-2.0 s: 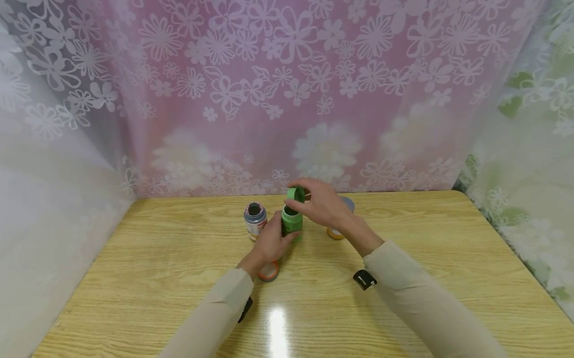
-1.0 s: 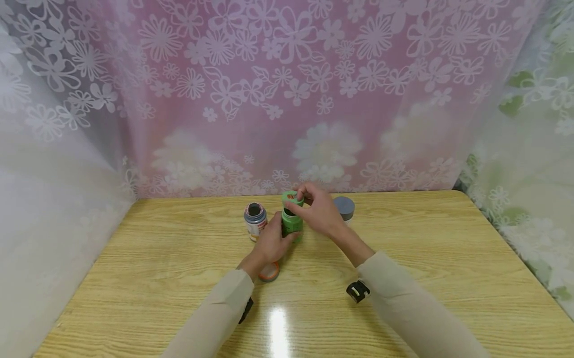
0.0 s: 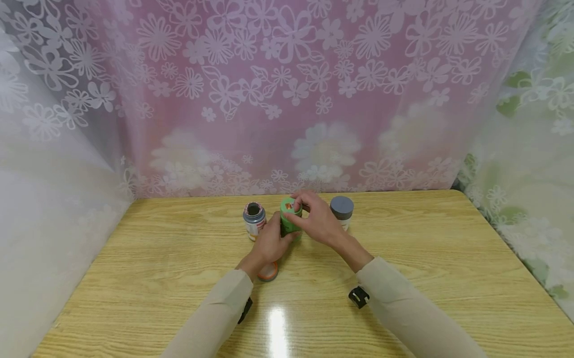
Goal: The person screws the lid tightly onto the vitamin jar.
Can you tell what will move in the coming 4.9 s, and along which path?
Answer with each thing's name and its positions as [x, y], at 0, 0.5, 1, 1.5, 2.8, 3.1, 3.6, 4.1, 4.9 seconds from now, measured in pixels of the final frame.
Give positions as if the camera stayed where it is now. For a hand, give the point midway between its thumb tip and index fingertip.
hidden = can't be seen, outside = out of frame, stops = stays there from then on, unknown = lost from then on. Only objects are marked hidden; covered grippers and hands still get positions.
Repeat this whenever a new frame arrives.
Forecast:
right hand: [298, 213] [295, 209] [289, 213] [290, 213] [289, 207] [286, 212] [290, 216] [286, 212] [291, 213]

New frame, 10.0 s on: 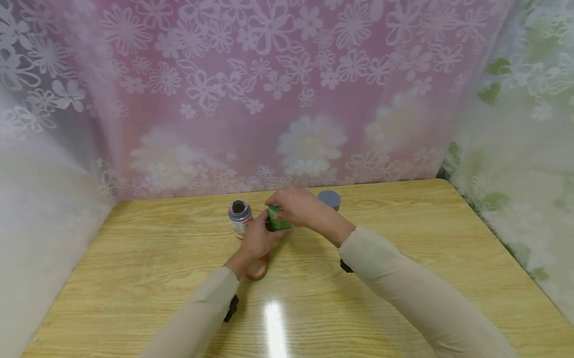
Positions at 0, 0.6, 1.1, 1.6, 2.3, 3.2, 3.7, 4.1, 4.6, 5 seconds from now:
left hand: [292, 221] [290, 219] [289, 214] [290, 216] [291, 219] [278, 226] [241, 226] [233, 217] [243, 214] [246, 213]
right hand: [277, 213] [277, 214] [277, 215] [277, 215] [277, 213] [272, 210] [270, 215] [261, 238] [259, 261] [261, 269]

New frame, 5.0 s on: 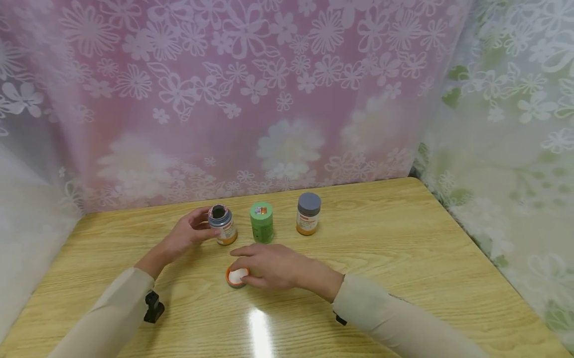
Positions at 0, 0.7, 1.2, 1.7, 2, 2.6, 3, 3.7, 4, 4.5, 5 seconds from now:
gray lid with orange inside: [237, 275] [236, 276] [236, 276] [235, 279] [234, 279] [233, 276] [234, 266] [238, 226] [235, 210] [228, 199] [222, 199]
right hand: [243, 275] [239, 279] [237, 282] [236, 283] [236, 283] [235, 280] [234, 268] [234, 232] [229, 213] [224, 202] [223, 201]

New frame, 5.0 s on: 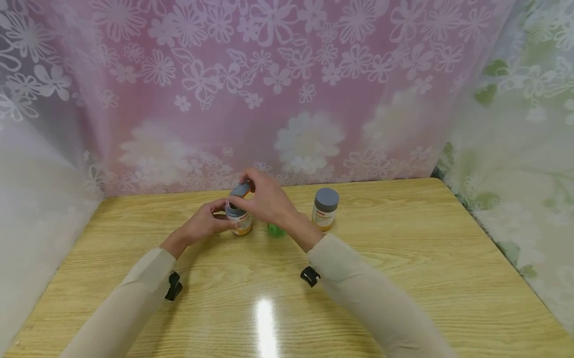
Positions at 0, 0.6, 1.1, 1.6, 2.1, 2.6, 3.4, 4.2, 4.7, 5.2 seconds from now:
gray lid with orange inside: [240, 191] [234, 195] [233, 201] stops
right hand: [241, 193] [233, 194] [231, 201] [232, 201] [233, 200] [233, 207] [228, 199] [230, 205] [236, 208] [230, 204]

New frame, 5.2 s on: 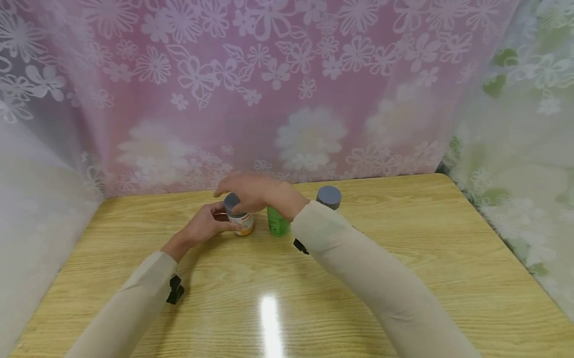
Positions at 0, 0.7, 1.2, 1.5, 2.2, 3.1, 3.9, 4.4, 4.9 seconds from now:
right hand: [229, 204] [228, 206] [230, 205] [230, 209] [237, 214] stops

